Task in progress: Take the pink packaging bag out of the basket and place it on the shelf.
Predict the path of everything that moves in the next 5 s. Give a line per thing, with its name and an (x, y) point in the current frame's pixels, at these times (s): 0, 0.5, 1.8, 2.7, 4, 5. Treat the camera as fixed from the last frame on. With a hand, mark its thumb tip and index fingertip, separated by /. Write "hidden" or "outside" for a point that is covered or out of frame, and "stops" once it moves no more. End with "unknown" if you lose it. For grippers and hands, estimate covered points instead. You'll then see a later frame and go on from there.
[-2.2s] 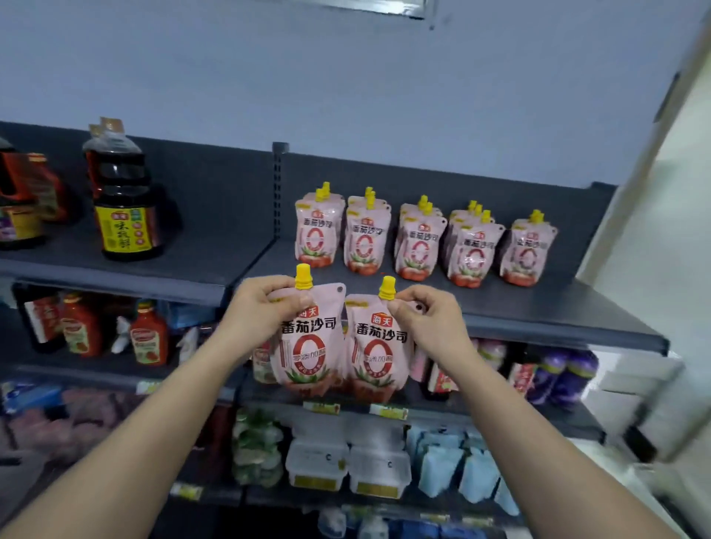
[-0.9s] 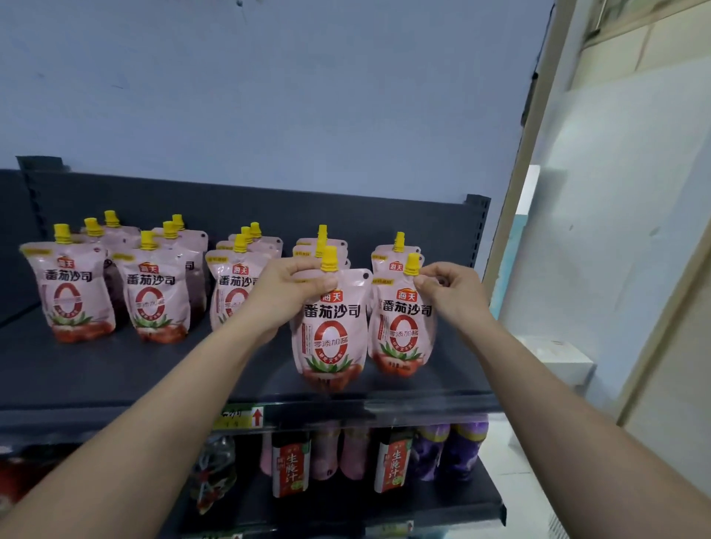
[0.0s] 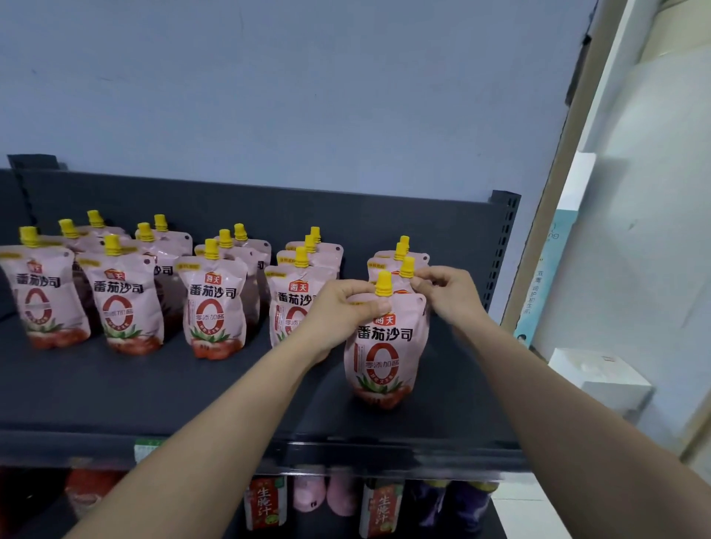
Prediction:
pink ketchup pouch: (384, 348) (390, 346) (402, 343) stops
left hand: (389, 305)/(395, 294) (389, 318)/(391, 307) (385, 310)/(375, 284) outside unknown
right hand: (412, 280)/(409, 274) (425, 283)/(421, 278) (447, 250)/(442, 241) (57, 471)/(57, 404) unknown

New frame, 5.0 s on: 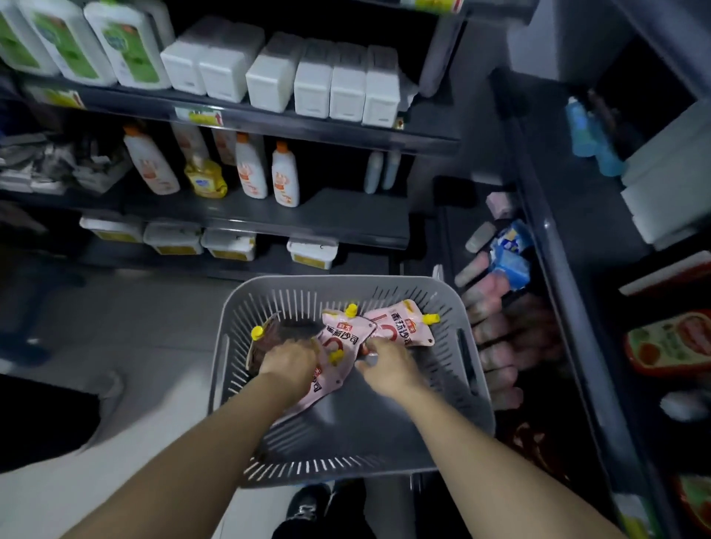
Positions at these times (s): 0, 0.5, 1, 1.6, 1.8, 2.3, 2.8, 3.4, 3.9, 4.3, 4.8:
pink ketchup pouch: (314, 381) (313, 395) (309, 374) (451, 365) (599, 431) hidden hidden hidden hidden hidden hidden
pink ketchup pouch: (342, 339) (339, 341) (362, 348) (574, 426) outside hidden hidden hidden hidden hidden hidden
left hand: (296, 367)/(303, 353) (308, 375)/(310, 361) (304, 359)/(295, 361) (455, 331)/(455, 335) (628, 386)/(660, 385) unknown
right hand: (356, 361)/(366, 351) (351, 336)/(354, 340) (376, 335)/(374, 343) (636, 414)/(618, 415) outside unknown

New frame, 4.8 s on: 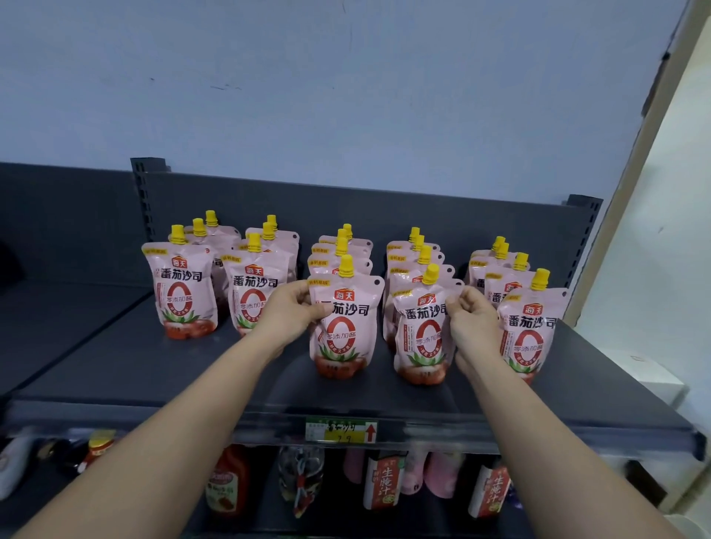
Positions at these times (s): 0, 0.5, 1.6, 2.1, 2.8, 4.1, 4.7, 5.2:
pink ketchup pouch: (342, 326) (342, 326) (356, 346) (356, 346) (356, 346) (342, 322) stops
left hand: (331, 306)/(333, 290) (333, 307)/(330, 286) (405, 279)/(404, 289) (397, 276)/(402, 288) (374, 293)/(385, 252) (346, 339)/(321, 290) (315, 344)/(292, 299) (123, 385)/(108, 343)
right hand: (449, 297)/(440, 300) (447, 305)/(442, 293) (412, 348)/(432, 320) (410, 356)/(433, 328) (418, 359)/(430, 329) (413, 364)/(432, 329) (395, 338)/(423, 314) (198, 372)/(197, 325)

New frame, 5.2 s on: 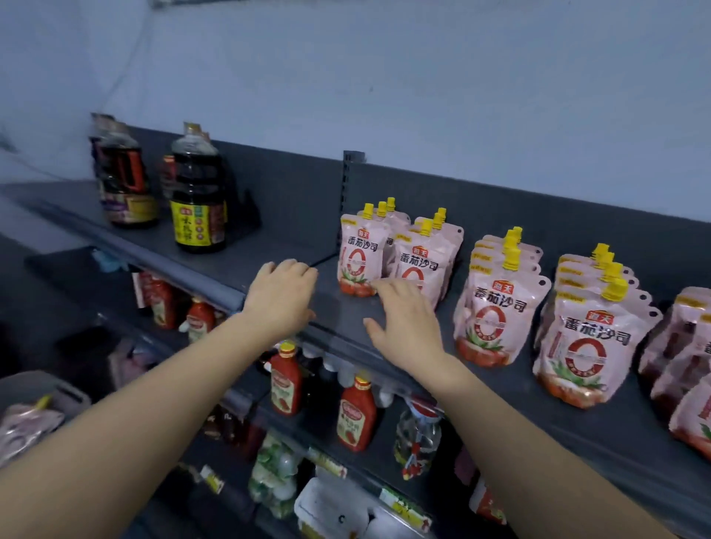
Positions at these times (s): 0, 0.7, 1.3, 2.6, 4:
pink ketchup pouch: hidden hidden hidden outside (20, 318)
pink ketchup pouch: (24, 430) (24, 430) (24, 430) outside (86, 301)
left hand: (315, 308)/(313, 276) outside outside outside (3, 299)/(14, 293)
right hand: (366, 315)/(372, 280) (70, 341)/(73, 324) outside outside (108, 277)/(105, 297)

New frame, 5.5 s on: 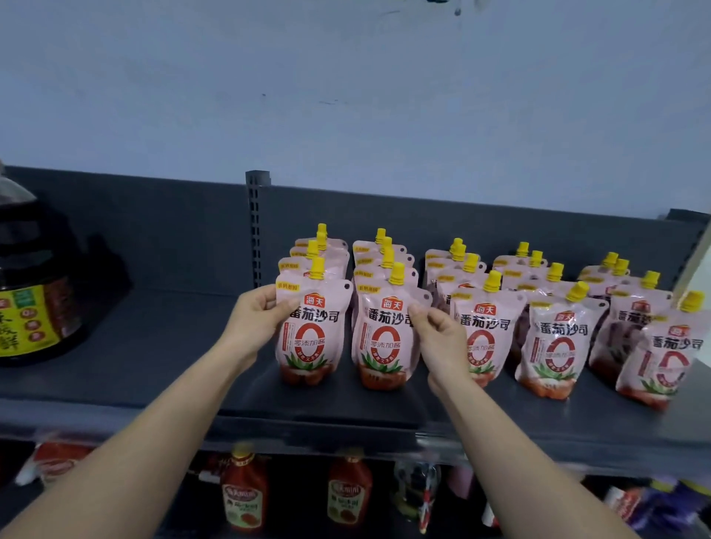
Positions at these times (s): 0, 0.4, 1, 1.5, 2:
left hand: (296, 297)/(305, 291) (297, 322)/(299, 303) (297, 328)/(299, 305) (299, 333)/(299, 310) (297, 334)/(298, 310)
right hand: (410, 304)/(401, 309) (402, 319)/(396, 315) (396, 327)/(397, 315) (385, 344)/(394, 323) (387, 343)/(398, 320)

